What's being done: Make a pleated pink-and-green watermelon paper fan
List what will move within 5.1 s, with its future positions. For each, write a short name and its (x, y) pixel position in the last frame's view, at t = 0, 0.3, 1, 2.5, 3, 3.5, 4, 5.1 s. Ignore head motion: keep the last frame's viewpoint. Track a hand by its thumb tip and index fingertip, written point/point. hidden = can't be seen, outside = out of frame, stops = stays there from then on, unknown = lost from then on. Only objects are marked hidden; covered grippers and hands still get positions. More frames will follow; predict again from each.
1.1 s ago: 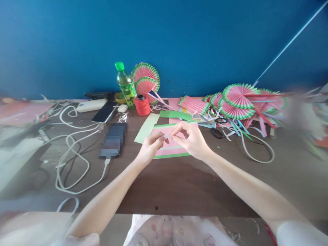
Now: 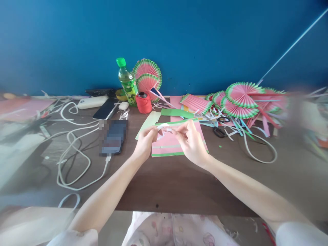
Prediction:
white tape roll: (162, 129) (148, 127) (138, 131) stops
short strip of white tape: hidden (169, 125) (164, 136) (162, 146) (161, 147) (160, 147) stops
left hand: (157, 129)/(160, 138) (150, 126)/(151, 133) (161, 134)/(159, 138) (155, 144)/(155, 148) (155, 145)/(155, 148) (156, 145)/(155, 149) (156, 145)/(153, 150) (154, 144)/(150, 145)
right hand: (173, 132)/(178, 133) (174, 128)/(176, 130) (168, 133)/(166, 135) (168, 141)/(167, 145) (167, 141)/(166, 145) (166, 143)/(167, 147) (162, 145)/(166, 146) (162, 146)/(165, 145)

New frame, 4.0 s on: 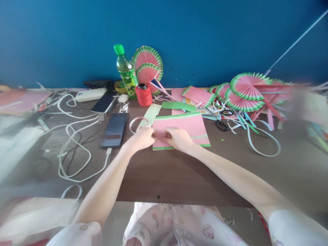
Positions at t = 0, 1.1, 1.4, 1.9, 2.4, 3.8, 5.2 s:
white tape roll: (138, 124) (138, 124) (138, 124) (146, 121) (165, 120) (175, 114) (168, 110)
black-handled scissors: (219, 124) (219, 124) (219, 124) (219, 124) (219, 124) (219, 124) (223, 108)
left hand: (157, 138)/(154, 143) (155, 137)/(151, 138) (152, 137)/(150, 137) (148, 124)/(147, 125) (164, 124)/(166, 119) (177, 119)/(176, 115) (168, 113)/(168, 111)
right hand: (162, 139)/(166, 139) (163, 140)/(166, 139) (163, 139)/(166, 139) (166, 135)/(164, 137) (168, 129)/(165, 116) (180, 114)/(182, 110) (230, 110)/(226, 108)

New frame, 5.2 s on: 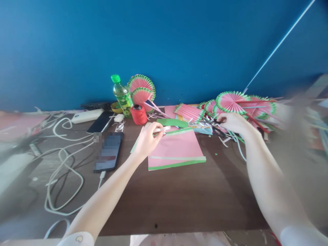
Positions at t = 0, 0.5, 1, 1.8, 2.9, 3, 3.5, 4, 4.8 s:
black-handled scissors: (213, 124) (198, 123) (190, 121) (194, 136) stops
left hand: (163, 132)/(163, 131) (163, 133)/(161, 131) (160, 131)/(158, 129) (163, 133)/(163, 133) (166, 135)/(166, 134) stops
right hand: (220, 125)/(216, 124) (201, 129)/(197, 118) (197, 122)/(189, 122) (197, 142)/(192, 138) (196, 143)/(191, 138) (196, 143)/(191, 139) (194, 144)/(190, 139) (194, 142)/(190, 138) (194, 141)/(190, 138)

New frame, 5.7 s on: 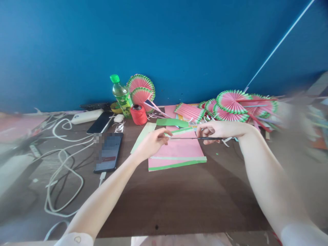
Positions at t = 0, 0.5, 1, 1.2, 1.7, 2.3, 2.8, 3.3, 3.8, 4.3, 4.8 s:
white tape roll: (163, 135) (166, 138) (163, 130) (167, 131) (169, 132) (171, 133) (171, 135) (173, 138) (171, 138) (169, 134) (171, 133)
black-handled scissors: (199, 138) (209, 139) (224, 121) (215, 127) (212, 128) (215, 129) stops
left hand: (168, 138)/(172, 137) (177, 142)/(180, 137) (162, 126)/(163, 121) (168, 130)/(168, 128) (171, 133)/(171, 130) (175, 136)/(173, 133) (173, 135)/(172, 133) (174, 136)/(172, 137) (172, 132)/(170, 136) (170, 134)/(167, 138) (173, 135)/(173, 131)
right hand: (202, 142)/(199, 140) (215, 146)/(204, 143) (218, 123)/(216, 120) (218, 128)/(214, 125) (215, 125)/(214, 128) (176, 128)/(170, 127) (175, 130)/(174, 130) (177, 130)/(178, 134) (174, 133)/(175, 136) (173, 136)/(173, 138) (176, 130)/(176, 132)

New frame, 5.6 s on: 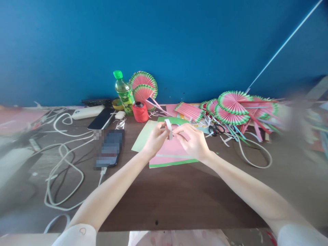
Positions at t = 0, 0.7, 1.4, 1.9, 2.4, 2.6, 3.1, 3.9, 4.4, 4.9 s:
white tape roll: (169, 129) (166, 129) (168, 130) (179, 136) (178, 136) (172, 135) (148, 132) (145, 133) stops
short strip of white tape: hidden hidden hidden hidden hidden (189, 132) (172, 131) (179, 133) (181, 156) (181, 156)
left hand: (171, 130)/(171, 127) (172, 132)/(171, 125) (169, 129)/(173, 127) (175, 135)/(181, 134) (172, 133)/(178, 130) (166, 133)/(173, 130) (149, 131)/(151, 128) (168, 146)/(167, 149) (173, 154)/(174, 158) (173, 154)/(174, 158)
right hand: (178, 134)/(175, 138) (177, 133)/(175, 134) (178, 131)/(178, 133) (185, 122)/(188, 123) (190, 120)/(192, 125) (193, 115)/(195, 121) (179, 129)/(182, 130) (182, 130)/(185, 136) (185, 151)/(192, 158) (188, 155)/(193, 160)

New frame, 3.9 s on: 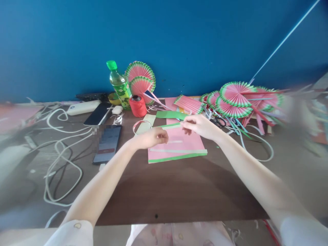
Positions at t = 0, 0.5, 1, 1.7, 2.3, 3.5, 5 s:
white tape roll: (142, 128) (142, 128) (142, 128) (142, 128) (142, 128) (142, 128) (162, 129)
pink paper sheet with green edges: (176, 143) (176, 143) (176, 143) (176, 143) (176, 143) (176, 143) (188, 152)
pale green paper strip: (145, 127) (145, 127) (145, 127) (145, 127) (145, 127) (145, 127) (171, 131)
short strip of white tape: (177, 128) (180, 151) (180, 151) (180, 151) (180, 151) (173, 150) hidden
left hand: (166, 141)/(166, 144) (172, 149)/(173, 153) (172, 149)/(173, 153) (173, 149)/(172, 151) (174, 149)/(172, 150) (165, 146)/(162, 150) (162, 135)/(158, 136)
right hand: (180, 124)/(184, 131) (184, 145)/(191, 152) (187, 149)/(193, 154) (188, 152)/(195, 151) (184, 154)/(195, 151) (177, 152)/(189, 147) (178, 152)/(176, 138)

